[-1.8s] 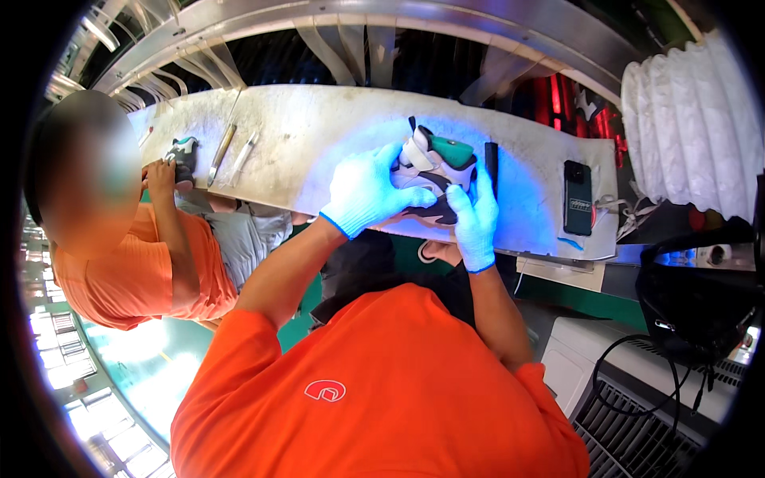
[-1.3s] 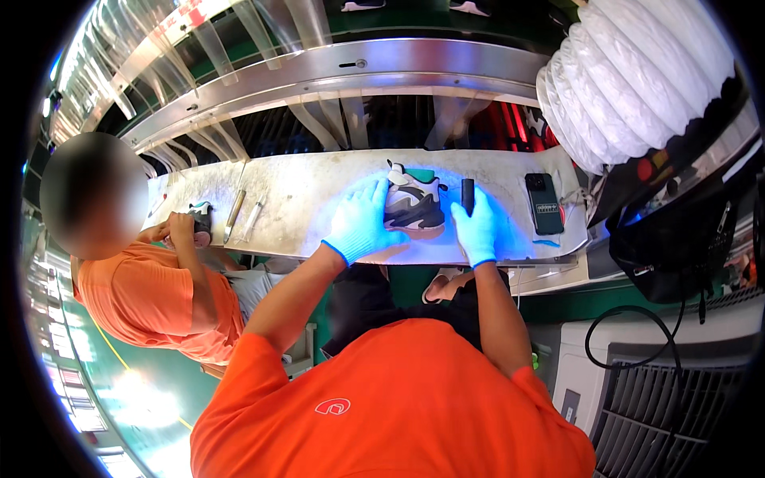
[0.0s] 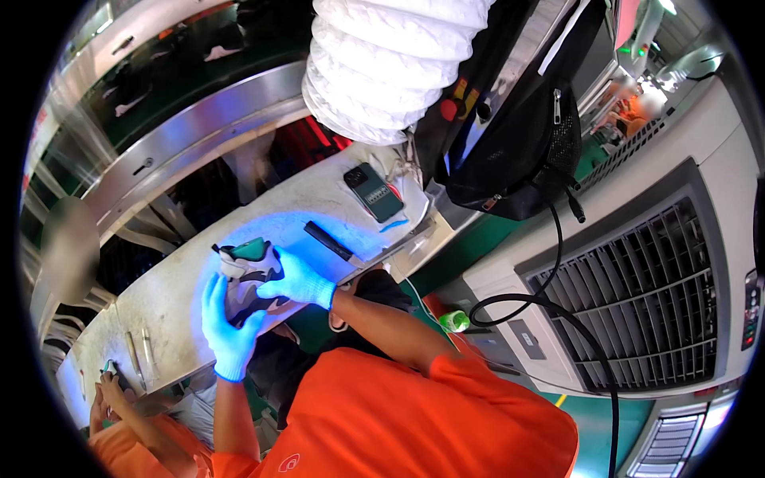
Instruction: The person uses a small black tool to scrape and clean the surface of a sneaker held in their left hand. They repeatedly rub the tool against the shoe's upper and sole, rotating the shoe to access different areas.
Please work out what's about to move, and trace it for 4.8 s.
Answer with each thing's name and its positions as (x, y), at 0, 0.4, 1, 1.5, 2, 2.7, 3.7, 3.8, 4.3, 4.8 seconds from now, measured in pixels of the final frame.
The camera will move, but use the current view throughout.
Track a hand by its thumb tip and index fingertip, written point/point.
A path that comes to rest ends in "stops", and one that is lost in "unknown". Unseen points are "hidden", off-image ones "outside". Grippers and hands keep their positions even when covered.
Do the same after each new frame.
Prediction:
white and green sneaker with attached sole: (249, 277) (253, 274) (252, 272) (241, 287) (195, 189) outside hidden hidden hidden hidden
black and pink shoe sole: hidden hidden hidden hidden hidden hidden (202, 67) (202, 58) (212, 50) (210, 59)
left hand: (260, 314)/(224, 277) (285, 362)/(262, 333) (311, 357)/(294, 334) (161, 330)/(177, 331) (308, 441)/(306, 439) (392, 344)/(391, 331) (256, 184)/(232, 174) (276, 169)/(241, 158) (243, 152)/(234, 151) (268, 308)/(281, 298)
right hand: (260, 292)/(256, 256) (262, 292)/(261, 258) (259, 292)/(259, 260) (261, 289)/(257, 262) (240, 201)/(238, 156) (161, 21)/outside (201, 72)/(208, 57) (207, 70)/(214, 51) (225, 59)/(230, 44) (220, 61)/(218, 60)

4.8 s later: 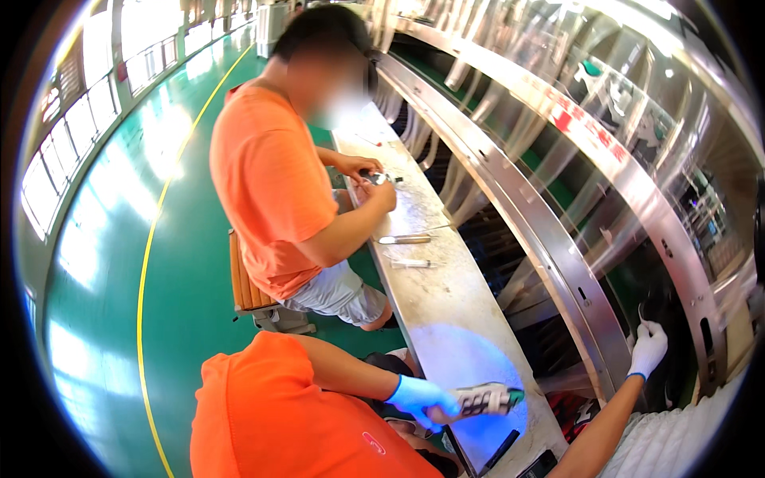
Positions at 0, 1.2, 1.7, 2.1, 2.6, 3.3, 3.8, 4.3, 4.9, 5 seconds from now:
white and green sneaker upper: (480, 400) (457, 392) (462, 387) (462, 390) (490, 411) (477, 424) stops
black and pink shoe sole: (648, 313) (474, 427) (477, 422) (475, 423) (465, 446) (452, 451) (452, 451) (458, 451) (450, 446) (452, 444)
left hand: (463, 406)/(461, 410) (398, 416)/(415, 389) (420, 398)/(444, 398) (426, 393)/(449, 397) (477, 424)/(500, 403) (438, 451)/(448, 436) (443, 453)/(443, 436) (451, 451)/(446, 437) (442, 441)/(454, 421) (445, 439)/(462, 421)
right hand: (647, 324)/(647, 321) (429, 446)/(455, 442) (436, 445)/(468, 447) (438, 446)/(466, 444) (477, 450)/(497, 441) (445, 454)/(466, 451) (442, 450)/(460, 453) (449, 451)/(466, 455) (443, 438)/(488, 444) (444, 436)/(485, 440)

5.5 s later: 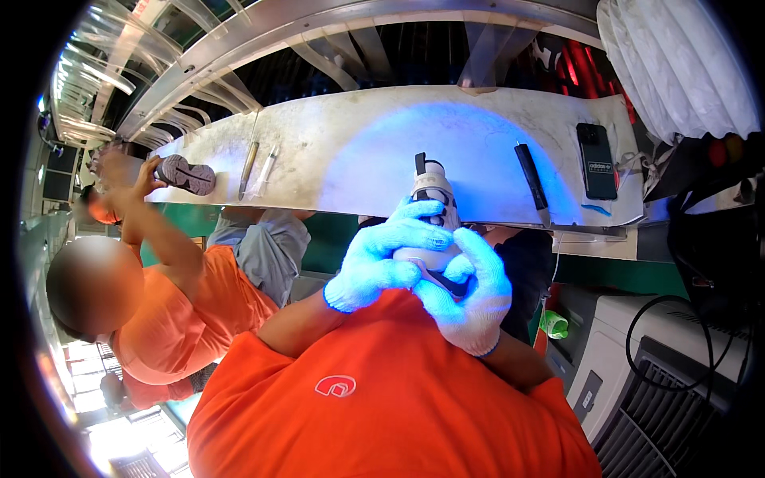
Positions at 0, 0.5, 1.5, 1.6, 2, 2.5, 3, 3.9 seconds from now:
white and green sneaker upper: (432, 209) (432, 208) (431, 204) (429, 200) (421, 201) (415, 203) (415, 202) (410, 193)
black and pink shoe sole: (440, 281) (441, 280) (412, 262) (400, 261) (399, 265) (407, 259) (406, 255) (405, 236)
left hand: (415, 279)/(436, 247) (417, 269)/(432, 243) (402, 278)/(409, 235) (392, 271)/(400, 232) (385, 266)/(386, 236) (391, 260)/(388, 218) (385, 255)/(381, 219) (387, 238)/(376, 203)
right hand: (414, 276)/(445, 233) (412, 280)/(448, 229) (396, 270)/(428, 215) (387, 266)/(419, 214) (377, 266)/(402, 213) (384, 268)/(419, 216) (386, 263)/(416, 222) (390, 252)/(422, 225)

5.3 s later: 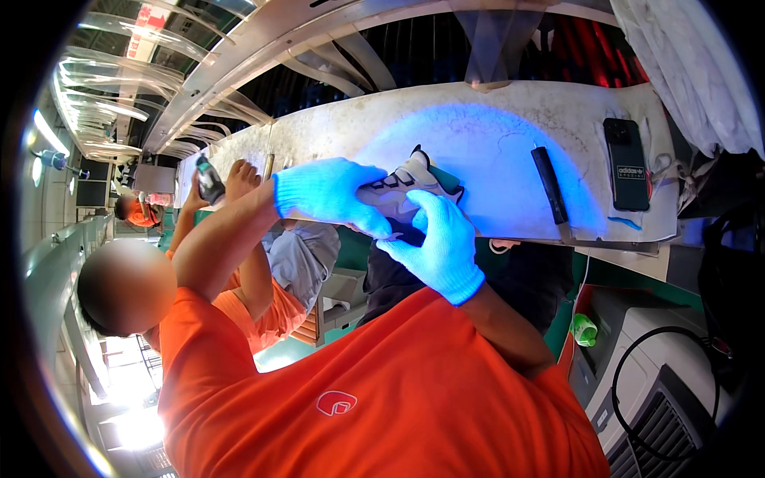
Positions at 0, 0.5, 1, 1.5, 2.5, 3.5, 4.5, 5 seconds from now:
white and green sneaker upper: (406, 189) (413, 197) (418, 199) (414, 197) (416, 188) (457, 252) (451, 250) (386, 250)
black and pink shoe sole: (400, 229) (402, 232) (402, 234) (400, 232) (389, 229) (456, 205) (455, 291) (377, 296)
left hand: (386, 241)/(381, 194) (384, 253)/(395, 185) (374, 248)/(399, 196) (371, 248)/(398, 194) (426, 225)/(393, 190) (454, 258)/(452, 242) (446, 306)/(442, 279) (398, 319)/(374, 290)
right hand: (385, 244)/(409, 196) (397, 251)/(431, 202) (410, 252)/(442, 207) (413, 247)/(448, 196) (400, 239)/(431, 184) (478, 243)/(478, 220) (430, 312)/(460, 239) (356, 318)/(374, 259)

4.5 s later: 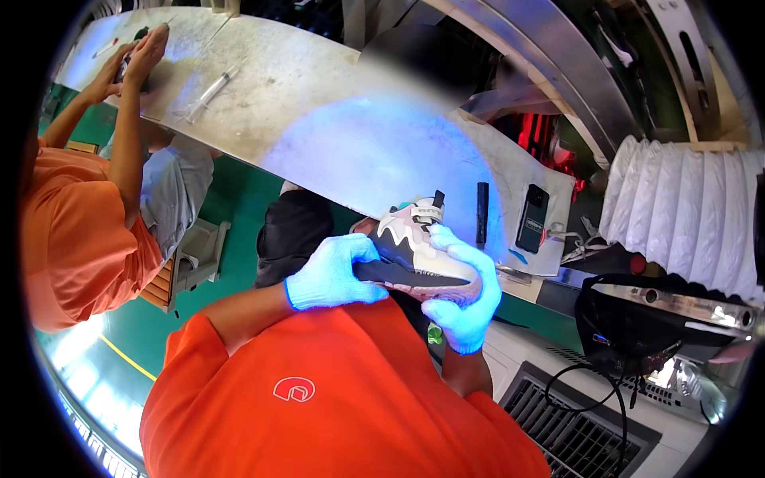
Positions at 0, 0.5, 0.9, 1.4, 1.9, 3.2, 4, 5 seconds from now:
white and green sneaker upper: (416, 243) (375, 230) (383, 218) (407, 216) (414, 234) (413, 243) (410, 233) (416, 211)
black and pink shoe sole: (412, 281) (359, 279) (369, 277) (430, 301) (425, 312) (415, 314) (389, 266) (437, 283)
left hand: (380, 291)/(372, 263) (366, 304)/(341, 269) (369, 297)/(360, 271) (398, 300)/(403, 288) (411, 318)/(412, 302) (411, 324)/(417, 296) (379, 286)/(386, 229) (427, 292)/(431, 255)
right hand: (417, 300)/(448, 239) (346, 304)/(382, 240) (356, 298)/(391, 232) (399, 321)/(421, 264) (413, 329)/(435, 290) (417, 335)/(438, 271) (408, 297)/(438, 249) (420, 302)/(433, 285)

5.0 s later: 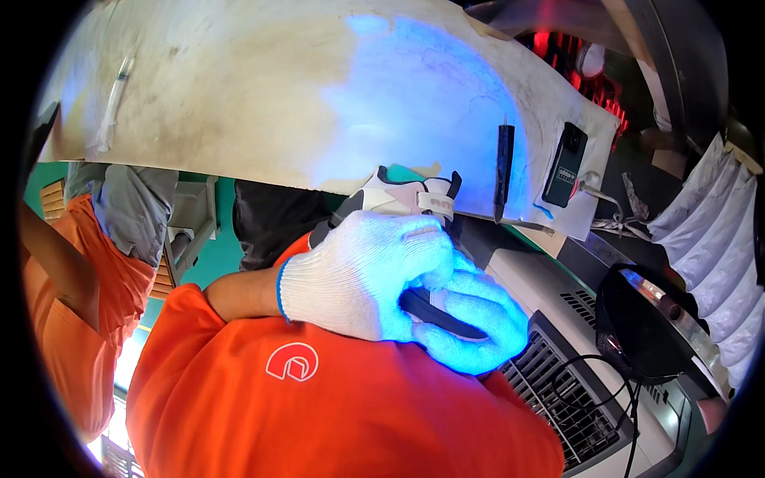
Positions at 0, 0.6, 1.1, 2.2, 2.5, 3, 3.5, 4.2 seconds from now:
white and green sneaker upper: (406, 201) (381, 150) (390, 144) (393, 134) (386, 127) (394, 132) (389, 133) (389, 150)
black and pink shoe sole: (436, 314) (430, 235) (417, 217) (414, 213) (415, 211) (414, 212) (409, 209) (374, 194)
left hand: (426, 317)/(427, 283) (412, 240)/(432, 208) (409, 243)/(421, 202) (381, 225)/(382, 191) (378, 228)/(390, 194) (379, 223)/(392, 189) (381, 226)/(394, 187) (319, 143)/(356, 100)
right hand: (416, 331)/(429, 331) (413, 243)/(426, 196) (401, 232)/(422, 175) (400, 223)/(423, 206) (398, 224)/(438, 223) (397, 235)/(428, 177) (407, 219)/(427, 155) (463, 160)/(470, 141)

